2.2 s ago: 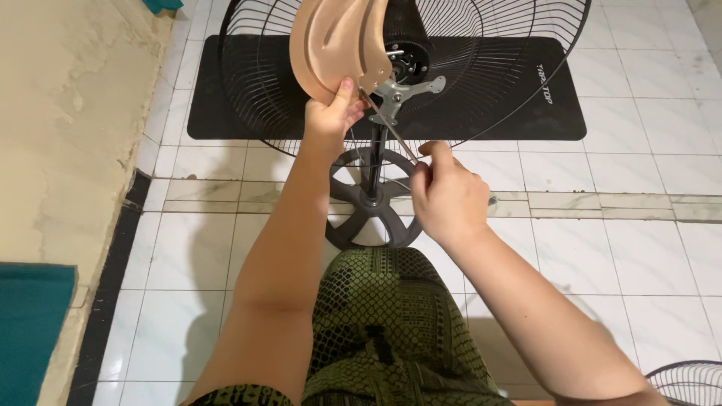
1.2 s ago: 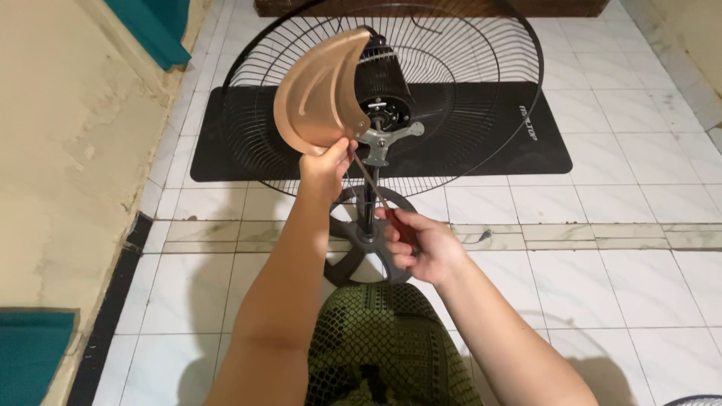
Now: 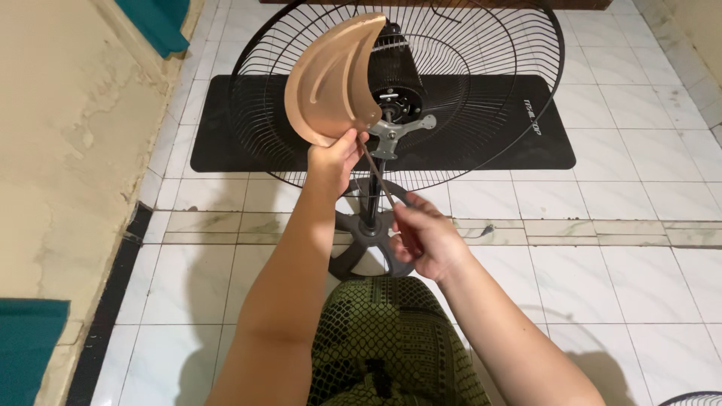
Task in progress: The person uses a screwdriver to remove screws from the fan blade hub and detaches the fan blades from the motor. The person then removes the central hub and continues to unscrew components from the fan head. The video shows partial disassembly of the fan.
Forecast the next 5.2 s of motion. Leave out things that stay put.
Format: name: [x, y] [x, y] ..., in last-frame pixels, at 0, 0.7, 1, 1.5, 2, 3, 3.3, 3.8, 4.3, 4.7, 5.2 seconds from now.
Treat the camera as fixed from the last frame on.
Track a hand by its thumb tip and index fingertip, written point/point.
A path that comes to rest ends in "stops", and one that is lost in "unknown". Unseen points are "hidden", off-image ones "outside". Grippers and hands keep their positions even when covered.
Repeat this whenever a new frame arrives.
copper fan blade: [331, 81] [324, 82] [323, 84] [323, 84] [325, 87] [326, 90] [322, 85] [321, 101] [319, 103] [304, 98] [311, 99]
right hand: [401, 205]/[398, 202] [400, 207]/[400, 187] [402, 215]/[405, 185] [402, 206]/[408, 185] [407, 214]/[409, 191] [408, 215]/[400, 201] [397, 220]/[406, 191] [400, 222]/[409, 192] [394, 226]/[411, 190] [417, 218]/[422, 169] [425, 218]/[419, 174]

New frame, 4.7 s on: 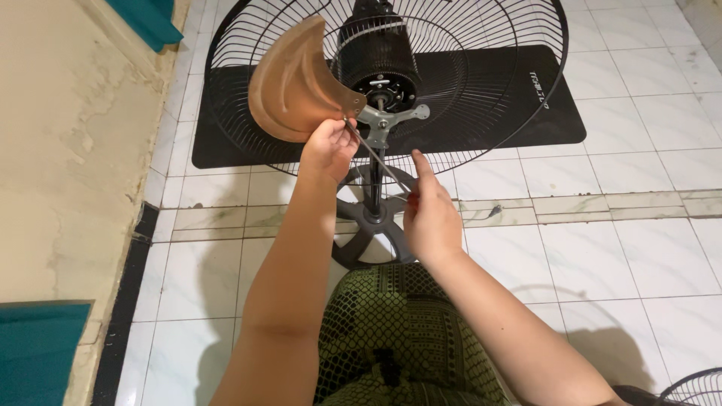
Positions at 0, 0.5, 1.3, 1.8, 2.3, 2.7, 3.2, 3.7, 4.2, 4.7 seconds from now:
red-handled screwdriver: [397, 180] [400, 177] [362, 147] [339, 129] [456, 192] [660, 400] outside outside outside outside
copper fan blade: [296, 85] [303, 85] [303, 91] [292, 83] [304, 75] [325, 109] [565, 221] [648, 356] [680, 395] outside
three-armed metal blade hub: [382, 122] [382, 122] [390, 111] [395, 113] [429, 125] stops
left hand: [337, 123]/[342, 114] [342, 119]/[344, 112] [349, 126]/[356, 119] [340, 121]/[348, 118] [345, 116]/[346, 114] [326, 107]/[328, 106] [527, 265]/[520, 246] [569, 371]/[571, 368] [583, 398]/[586, 395] [596, 345]/[587, 321]
right hand: [416, 203]/[419, 153] [424, 203]/[417, 158] [363, 137]/[369, 120] [343, 132]/[349, 119] [446, 196]/[451, 190] [622, 401]/[628, 403] outside outside outside outside

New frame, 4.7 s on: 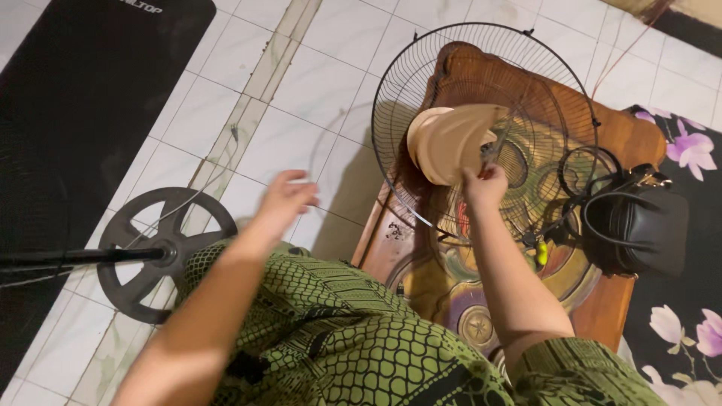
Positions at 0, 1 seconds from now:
red-handled screwdriver: [494, 158] [272, 134]
copper fan blade: [455, 141] [428, 153]
left hand: [314, 186]/[307, 173] outside
right hand: [463, 167]/[478, 165] [291, 161]/[288, 146]

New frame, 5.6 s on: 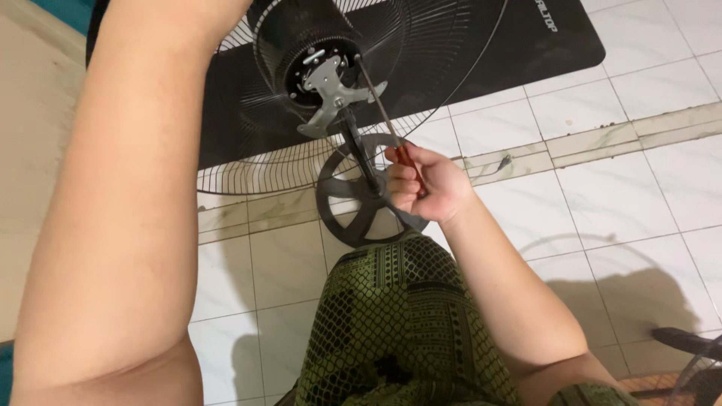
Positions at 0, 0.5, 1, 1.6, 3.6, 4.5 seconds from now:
red-handled screwdriver: [393, 132] [406, 123] [416, 117] [411, 137] [469, 162] [378, 241]
black fan head with rear wire guard: hidden hidden hidden [314, 47] [336, 77] [336, 77]
right hand: [410, 144]/[391, 152] [421, 127]/[398, 140] [418, 121]/[417, 138] [428, 142]/[417, 160] [473, 199]/[472, 198] [418, 301]/[423, 268]

